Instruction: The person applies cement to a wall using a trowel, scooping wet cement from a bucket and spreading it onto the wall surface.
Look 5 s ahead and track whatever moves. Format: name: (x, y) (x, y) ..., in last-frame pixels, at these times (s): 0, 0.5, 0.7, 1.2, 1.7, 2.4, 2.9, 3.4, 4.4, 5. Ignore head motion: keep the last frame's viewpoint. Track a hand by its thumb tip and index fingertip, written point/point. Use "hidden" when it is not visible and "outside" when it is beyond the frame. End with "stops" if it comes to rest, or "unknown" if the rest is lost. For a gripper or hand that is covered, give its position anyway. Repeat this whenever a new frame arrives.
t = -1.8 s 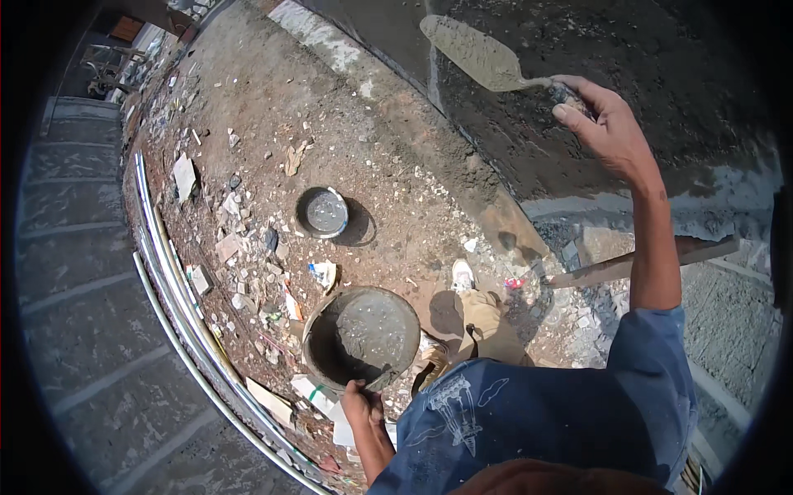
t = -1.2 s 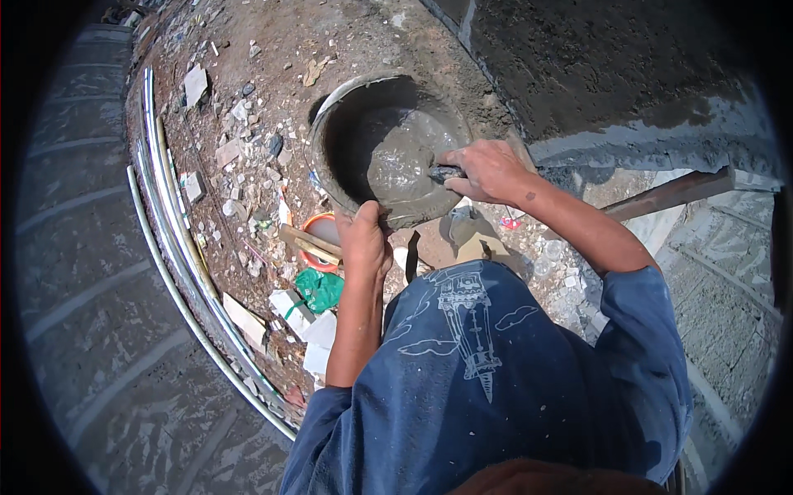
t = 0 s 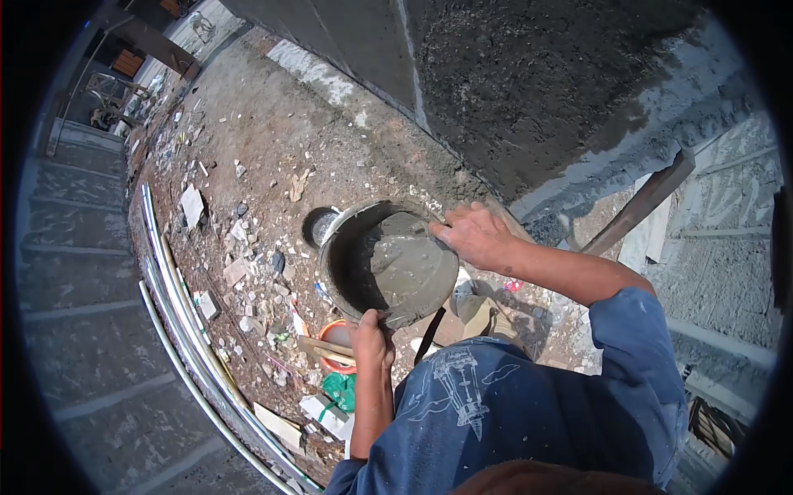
steel trowel with dark handle: (419, 233) (329, 276) (369, 152) (397, 195) (356, 291) outside (403, 311) (376, 380) (474, 273) (410, 397)
large cement-coated bucket: (389, 264) (325, 287) (328, 300) (362, 289) (331, 275) (325, 290) (367, 320) (355, 364) (442, 286) (377, 390)
left hand: (369, 307)/(373, 309) (325, 335)/(324, 329) (330, 339)/(331, 338) (358, 331)/(357, 325) (325, 321)/(317, 313) (320, 341)/(319, 338) (359, 362)/(348, 353) (355, 406)/(352, 402) (429, 337)/(410, 324) (373, 428)/(371, 426)
right hand: (452, 242)/(436, 227) (377, 268)/(364, 251) (410, 131)/(413, 140) (459, 189)/(441, 171) (394, 288)/(378, 265) outside (436, 313)/(425, 300) (409, 376)/(393, 361) (509, 276)/(497, 260) (448, 387)/(431, 375)

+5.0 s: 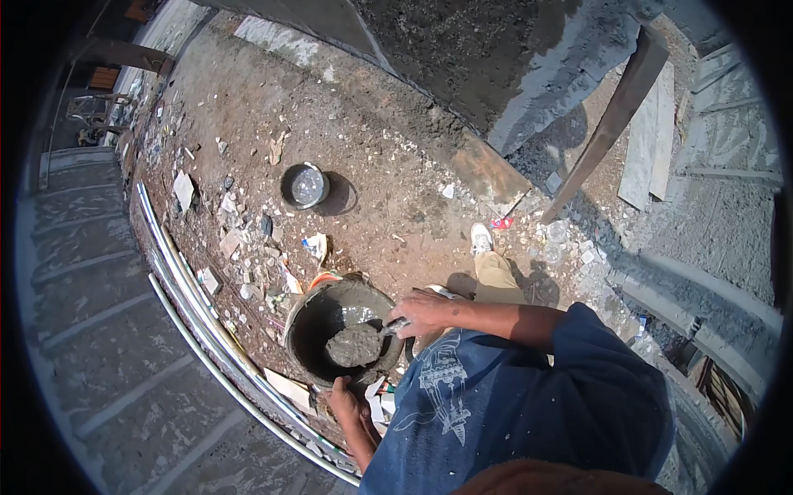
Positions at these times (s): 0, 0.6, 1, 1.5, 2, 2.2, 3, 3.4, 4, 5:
steel trowel with dark handle: (367, 340) (489, 142) (425, 225) (356, 337) (527, 24) (446, 167) outside (394, 214) (356, 275) (421, 103)
large cement-coated bucket: (344, 334) (400, 253) (377, 234) (333, 321) (363, 269) (377, 229) (381, 266) (367, 244) (313, 272) (332, 264)
left hand: (341, 374)/(340, 372) (388, 309)/(376, 297) (371, 297)/(343, 276) (328, 369)/(328, 370) (348, 319)/(349, 321) (359, 288)/(345, 273) (370, 310)/(351, 289) (363, 300)/(325, 270) (326, 327)/(289, 300) (334, 315)/(330, 312)
right hand: (407, 329)/(390, 316) (565, 162)/(550, 132) (466, 234)/(450, 210) (411, 319)/(392, 297) (630, 85)/(620, 35) (521, 178)/(501, 147) (647, 26)/(645, 42) (456, 213)/(436, 193) (391, 271)/(377, 245) (522, 132)/(501, 92)

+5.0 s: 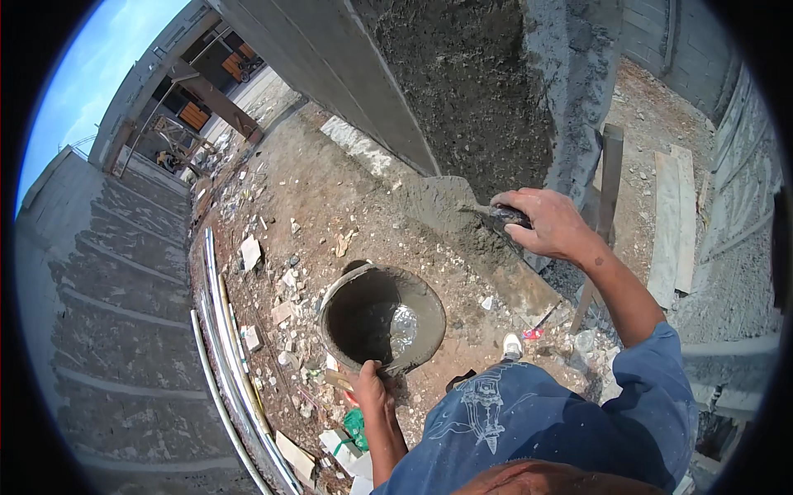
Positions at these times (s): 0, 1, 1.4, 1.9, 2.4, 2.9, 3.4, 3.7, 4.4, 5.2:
steel trowel with dark handle: (456, 207) (346, 352) (406, 102) (489, 173) (451, 105) (319, 206) (303, 171) (301, 148) (312, 95) (388, 45)
large cement-coated bucket: (383, 319) (324, 336) (319, 351) (350, 337) (335, 328) (315, 241) (296, 184) (289, 157) (331, 112) (334, 102)
left hand: (374, 357)/(372, 356) (324, 380)/(323, 379) (319, 395)/(317, 390) (350, 375)/(350, 373) (333, 360)/(333, 359) (309, 268)/(301, 261) (291, 203)/(281, 201) (283, 172)/(276, 172) (314, 118)/(324, 110) (318, 107)/(322, 108)
right hand: (513, 223)/(501, 200) (379, 345)/(365, 325) (453, 109)/(448, 113) (509, 200)/(511, 181) (470, 134)/(471, 115) (343, 206)/(338, 201) (321, 166)/(318, 166) (321, 145)/(314, 144) (304, 115)/(313, 107) (389, 59)/(388, 57)

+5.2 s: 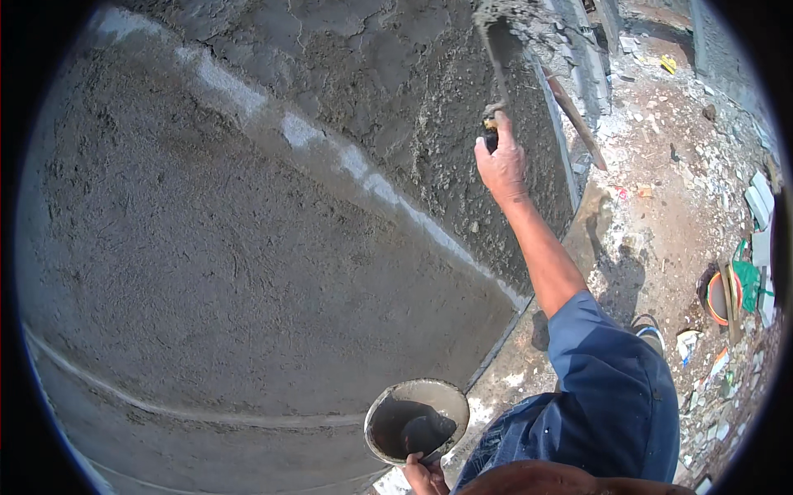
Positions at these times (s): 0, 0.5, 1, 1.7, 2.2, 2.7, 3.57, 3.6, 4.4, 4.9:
steel trowel with dark handle: (498, 77) (418, 382) (469, 395) (679, 60) (369, 177) (423, 398) (434, 369) (438, 369) (444, 354) (730, 261)
large cement-coated bucket: (416, 422) (420, 409) (457, 386) (418, 411) (420, 418) (425, 389) (415, 394) (416, 394) (428, 378) (414, 443)
left hand: (419, 449)/(421, 444) (426, 444)/(394, 427) (452, 421)/(430, 396) (417, 443)/(419, 439) (424, 447)/(426, 443) (437, 425)/(407, 406) (422, 429)/(398, 411) (422, 428)/(399, 410) (423, 413)/(408, 397) (405, 469)/(391, 459)
right hand: (482, 137)/(496, 109) (457, 373)/(440, 373) (493, 407)/(491, 402) (641, 113)/(648, 69) (418, 215)/(403, 188) (462, 395)/(458, 390) (457, 361)/(448, 355) (462, 360)/(453, 354) (478, 394)/(460, 375) (652, 224)/(693, 223)

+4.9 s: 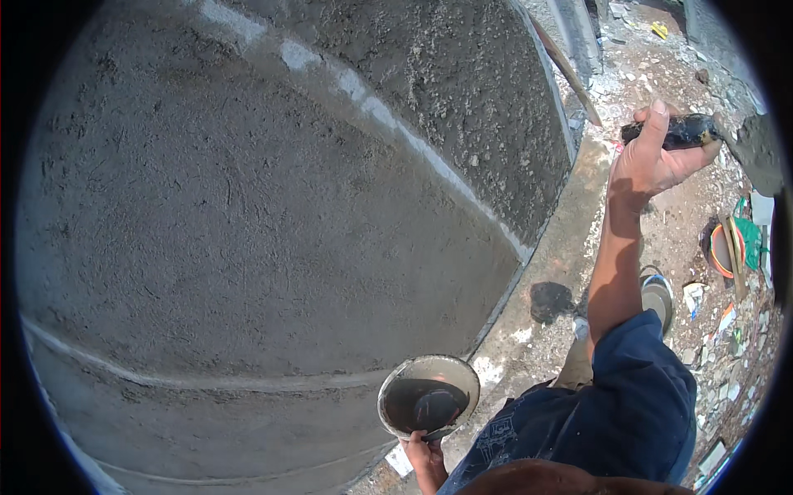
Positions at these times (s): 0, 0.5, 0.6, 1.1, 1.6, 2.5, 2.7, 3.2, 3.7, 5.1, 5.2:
steel trowel with dark handle: (737, 142) (398, 318) (436, 350) (408, 309) (461, 326) (668, 56) (460, 66) (637, 318) (657, 447) (694, 273) (696, 268)
large cement-coated bucket: (429, 397) (412, 398) (410, 383) (404, 350) (428, 329) (438, 367) (446, 388) (435, 378) (509, 381) (590, 294) (600, 268)
left hand: (421, 427)/(405, 417) (415, 435)/(393, 426) (417, 423)/(395, 412) (425, 386)/(395, 366) (434, 372)/(407, 345) (436, 403)/(420, 396) (446, 423)/(432, 417) (426, 413)/(420, 403) (468, 402)/(469, 392) (568, 324)/(566, 321) (576, 304)/(568, 301)
right hand: (659, 106)/(697, 114) (441, 345)/(421, 324) (465, 348)/(442, 340) (443, 309)/(428, 306) (485, 316)/(487, 316) (541, 53)/(597, 29) (469, 128)/(480, 104) (628, 344)/(627, 339) (639, 451)/(639, 453) (695, 311)/(698, 309) (696, 302)/(698, 302)

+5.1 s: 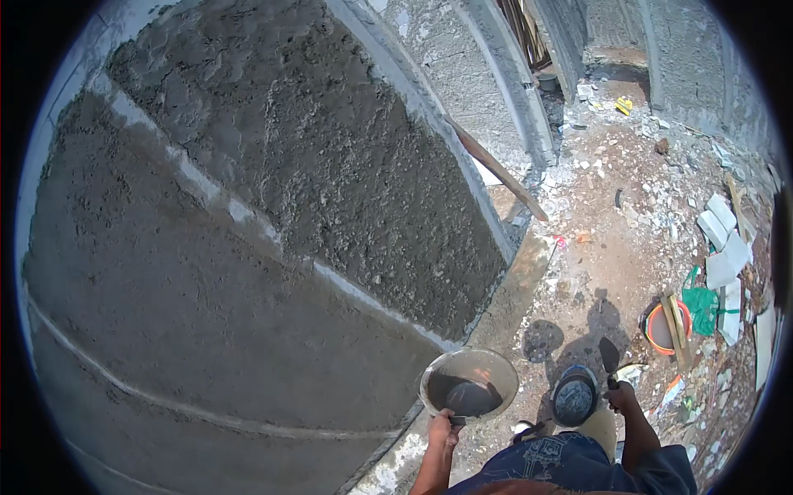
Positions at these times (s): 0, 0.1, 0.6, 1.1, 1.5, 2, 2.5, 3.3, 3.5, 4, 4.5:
steel trowel with dark handle: (610, 361) (610, 358) (567, 409) (602, 391) (590, 357) (562, 363) (595, 279) (635, 294) (644, 294) (635, 277) (643, 279)
large cement-coated bucket: (468, 386) (481, 365) (577, 317) (605, 316) stops
small white bucket with handle: (574, 396) (574, 396) (574, 396) (574, 396) (580, 388) (580, 373) (591, 320) (606, 315) (608, 313) (613, 303) (618, 299)
left hand: (451, 407)/(451, 405) (458, 393)/(454, 389) (569, 340)/(565, 338) (580, 346)/(577, 355) (555, 382)/(557, 389) (538, 380)/(541, 382) (591, 333)/(587, 335) (615, 315)/(610, 318) (631, 303)/(626, 303) (629, 296)/(625, 299) (639, 292)/(636, 294)
right hand: (608, 397)/(613, 395) (607, 390)/(612, 389) (591, 425)/(592, 423) (596, 411)/(598, 414) (574, 372)/(574, 374) (571, 384)/(574, 383) (599, 307)/(602, 301) (631, 288)/(632, 293) (639, 288)/(640, 294) (631, 285)/(632, 288) (638, 276)/(636, 275)

